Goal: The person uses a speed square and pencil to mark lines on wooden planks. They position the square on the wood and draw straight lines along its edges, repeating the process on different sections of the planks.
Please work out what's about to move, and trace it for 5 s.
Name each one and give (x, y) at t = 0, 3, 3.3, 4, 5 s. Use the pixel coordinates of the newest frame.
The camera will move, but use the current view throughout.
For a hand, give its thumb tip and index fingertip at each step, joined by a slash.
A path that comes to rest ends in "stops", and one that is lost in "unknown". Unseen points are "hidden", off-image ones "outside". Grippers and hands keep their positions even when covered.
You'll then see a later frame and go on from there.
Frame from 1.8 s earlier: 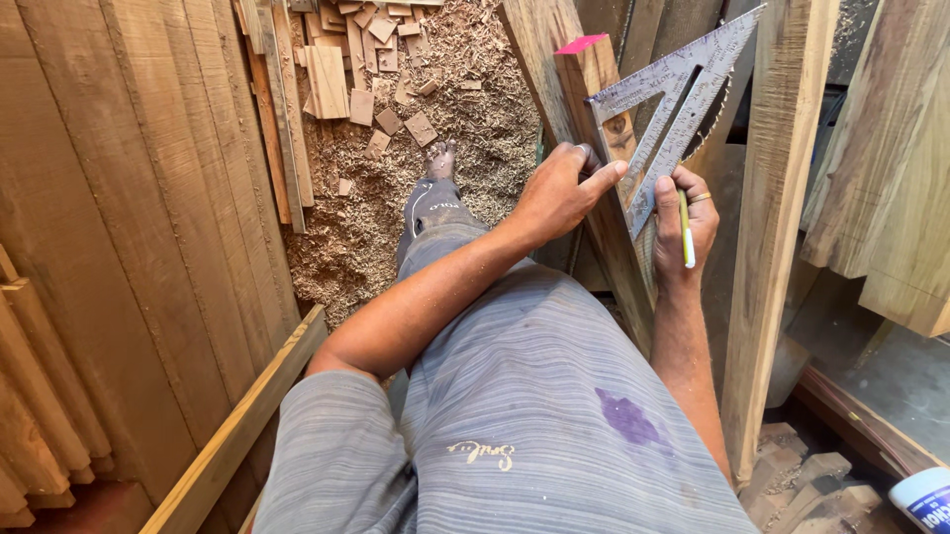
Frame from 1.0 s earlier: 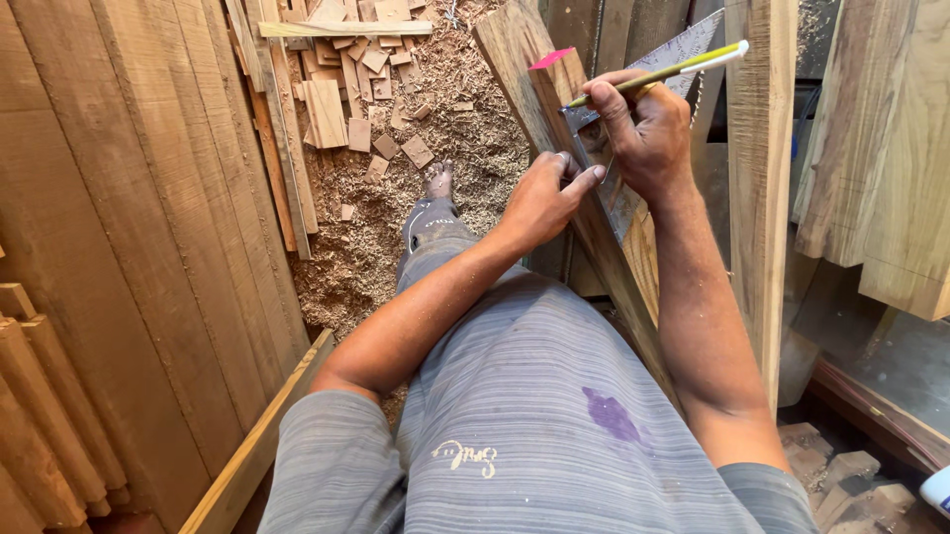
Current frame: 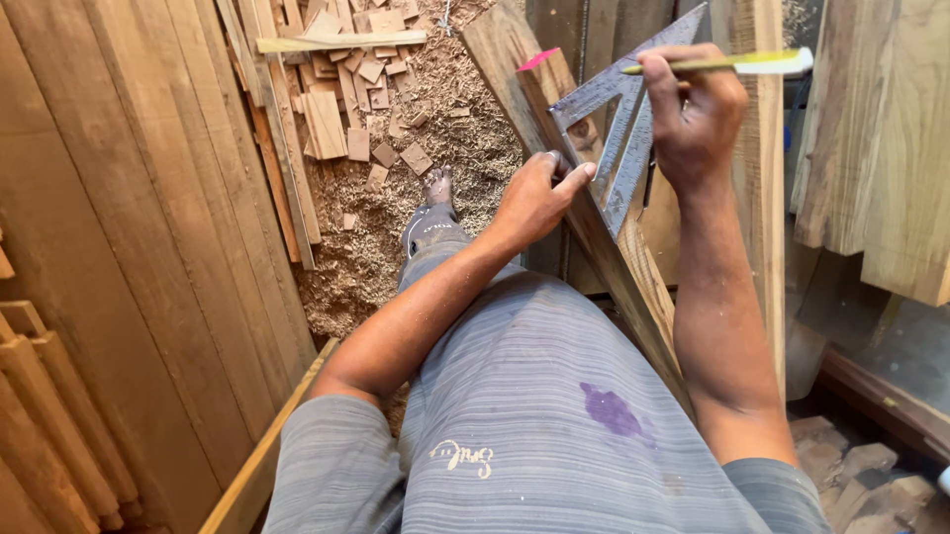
metal speed square: (623, 111) hidden (806, 255) (847, 322) (802, 420)
yellow pencil with white end: (717, 64) hidden hidden (825, 389) (763, 467)
wooden plank with pink end: (594, 223) (24, 204) (69, 277) (228, 322) (228, 322)
long orange-brown wooden plank: (646, 274) (646, 274) (646, 274) (758, 186) (870, 213)
left hand: (592, 166)/(562, 181) (95, 194)/(68, 209) (113, 219)/(103, 241) (615, 154)/(685, 94) (731, 207)/(754, 164)

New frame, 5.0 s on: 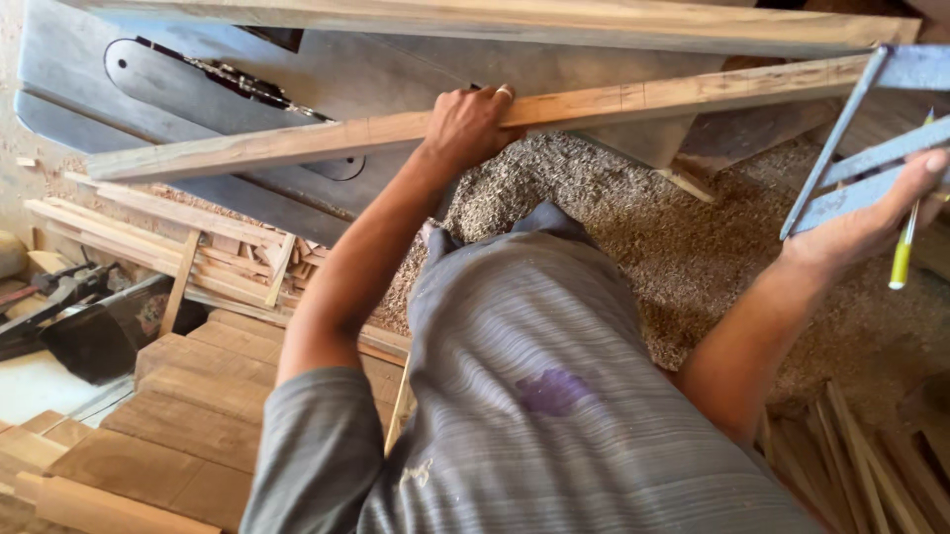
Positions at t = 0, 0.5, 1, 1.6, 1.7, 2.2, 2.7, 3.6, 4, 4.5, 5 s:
metal speed square: (876, 141) (873, 176) (858, 146) (776, 79) (727, 72) (630, 92) (575, 115) (243, 456) (273, 454) (305, 336) (386, 225)
yellow pencil with white end: (907, 230) (910, 229) (912, 228) (874, 172) (814, 124) (705, 118) (649, 147) (351, 259) (314, 288) (380, 290) (419, 216)
long orange-brown wooden plank: (482, 119) hidden hidden (393, 165) (409, 163) (479, 149) (493, 161) (382, 237) (404, 256) (469, 219) (550, 177)
right hand: (932, 177)/(940, 149) outside/(938, 163) (944, 150)/(918, 123) (846, 81)/(825, 74) (795, 76)/(780, 71) (665, 90)/(663, 85) (592, 127)/(592, 115) (325, 273)/(325, 270) (298, 307)/(302, 308) (383, 306)/(358, 289) (408, 236)/(398, 214)

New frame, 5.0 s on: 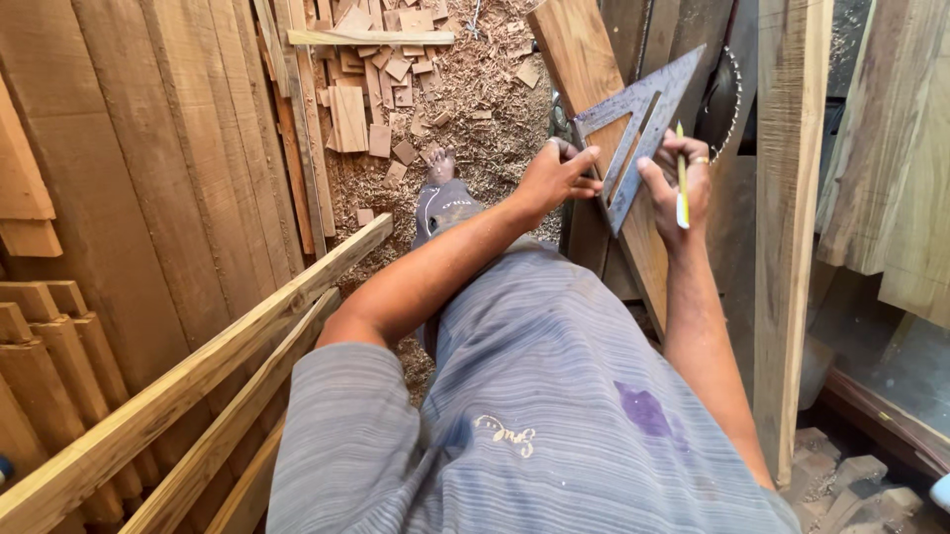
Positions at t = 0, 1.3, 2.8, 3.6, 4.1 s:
metal speed square: (635, 131) (672, 102) (595, 59) (612, 48) (607, 31)
yellow pencil with white end: (681, 175) (711, 148) (641, 110) (630, 15) outside
left hand: (594, 146)/(580, 156) (616, 129)/(602, 137) (522, 98)/(526, 101) (575, 90)/(558, 80) (567, 75)/(552, 70)
right hand: (646, 167)/(670, 148) (680, 129)/(698, 118) (634, 101)/(637, 85) (590, 31)/(592, 30) (575, 9)/(579, 10)

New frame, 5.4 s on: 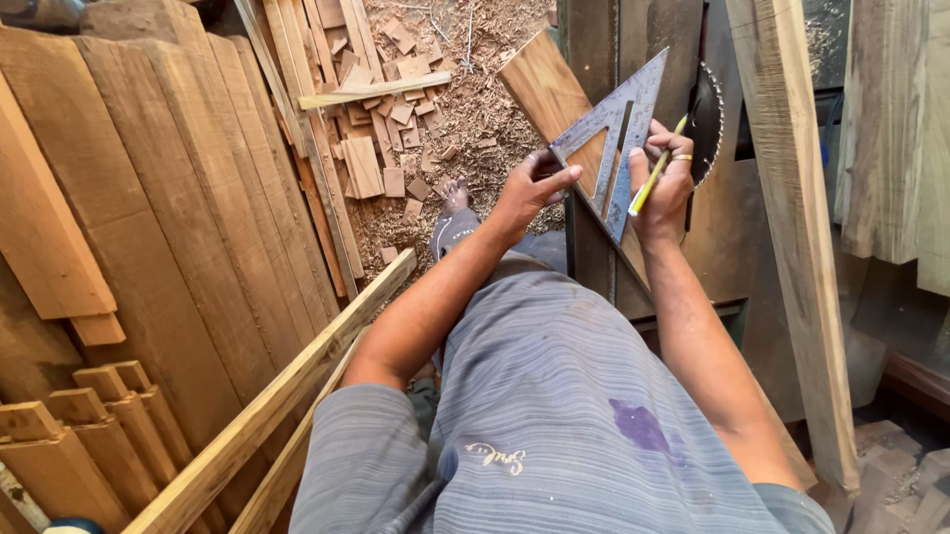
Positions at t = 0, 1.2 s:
yellow pencil with white end: (658, 166) (615, 133)
right hand: (638, 150)/(654, 142) (579, 134)/(582, 138)

